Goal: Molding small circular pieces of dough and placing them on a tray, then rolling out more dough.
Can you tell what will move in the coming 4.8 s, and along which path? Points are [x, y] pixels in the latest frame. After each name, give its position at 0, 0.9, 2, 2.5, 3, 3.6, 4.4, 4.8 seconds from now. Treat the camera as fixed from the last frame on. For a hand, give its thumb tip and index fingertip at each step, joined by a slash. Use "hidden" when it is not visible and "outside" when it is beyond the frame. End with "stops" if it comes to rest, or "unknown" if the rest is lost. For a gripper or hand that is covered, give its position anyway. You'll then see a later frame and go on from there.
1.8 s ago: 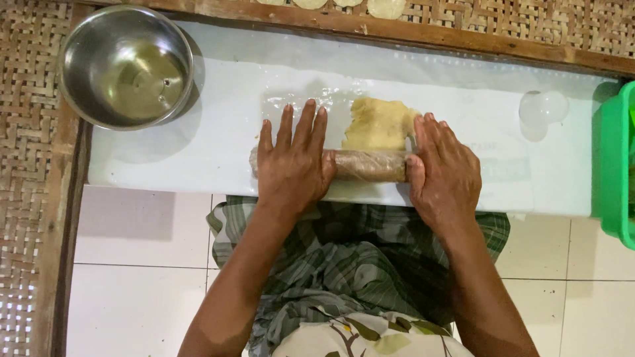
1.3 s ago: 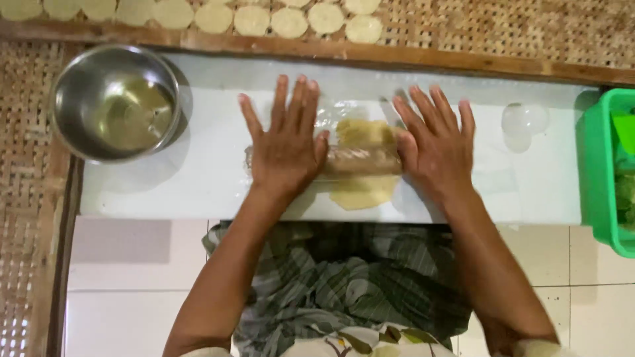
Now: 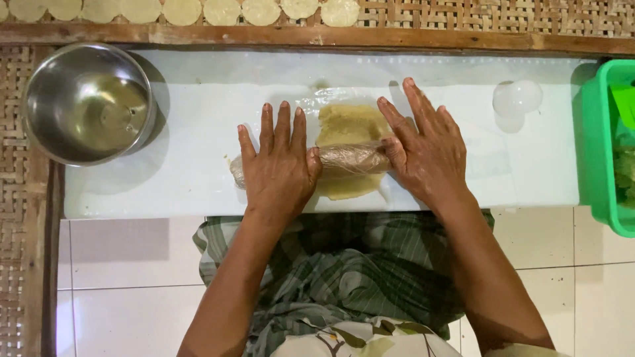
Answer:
plastic-wrapped wooden rolling pin: [343, 161] [352, 139] [337, 131] [335, 154] [348, 151] [359, 186] [358, 117] [354, 139]
left hand: [314, 149]/[297, 112] [338, 103]/[336, 49] [311, 114]/[298, 72] [310, 155]/[289, 113] [303, 169]/[303, 118] [344, 199]/[321, 141] [281, 43]/outside [313, 107]/[311, 46]
right hand: [386, 136]/[384, 102] [407, 116]/[416, 76] [394, 115]/[386, 79] [379, 162]/[394, 119] [396, 177]/[398, 126] [389, 198]/[401, 144] [396, 60]/[396, 29] [390, 115]/[391, 70]

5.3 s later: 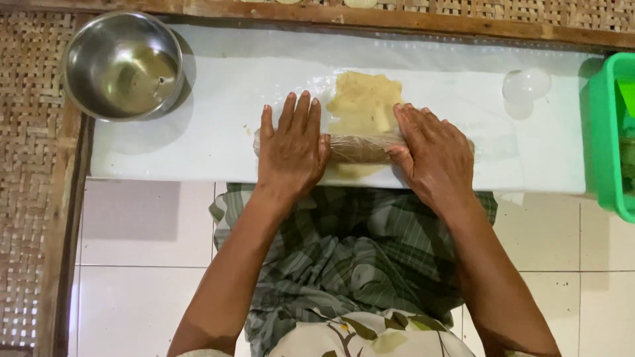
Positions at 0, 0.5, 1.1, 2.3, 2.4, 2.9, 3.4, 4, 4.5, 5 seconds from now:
plastic-wrapped wooden rolling pin: [362, 149] [365, 158] [384, 40] [353, 49] [353, 50] [350, 71] [361, 126] [359, 117] [361, 132] [366, 121]
left hand: [325, 137]/[314, 103] [325, 166]/[318, 125] [305, 108]/[285, 48] [286, 110]/[267, 52] [286, 110]/[268, 53] [285, 118]/[276, 66] [311, 143]/[315, 104] [318, 85]/[309, 58] [320, 127]/[303, 91] [326, 87]/[319, 44]
right hand: [387, 147]/[395, 105] [382, 183]/[400, 133] [377, 170]/[382, 147] [371, 112]/[364, 106] [370, 113]/[365, 109] [375, 119]/[361, 109] [404, 111]/[402, 100] [402, 79]/[393, 50] [403, 113]/[393, 80] [410, 80]/[406, 45]

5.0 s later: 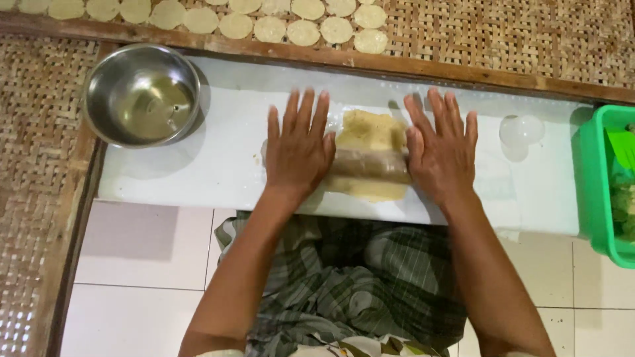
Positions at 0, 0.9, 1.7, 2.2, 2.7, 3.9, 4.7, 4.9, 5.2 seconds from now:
plastic-wrapped wooden rolling pin: [367, 165] [362, 153] [356, 167] [360, 175] [370, 191] [363, 130] stops
left hand: [329, 131]/[324, 92] [329, 128]/[317, 97] [320, 157]/[308, 124] [325, 172]/[310, 137] [336, 187]/[323, 151] [307, 71]/[333, 37] [300, 103]/[335, 40] [305, 107]/[337, 44] [308, 76]/[346, 26]
right hand: [410, 128]/[406, 97] [402, 118]/[399, 85] [391, 147]/[384, 116] [396, 163]/[389, 131] [395, 197]/[403, 160] [392, 107]/[391, 76] [397, 90]/[387, 62] [400, 93]/[392, 64] [404, 86]/[401, 53]

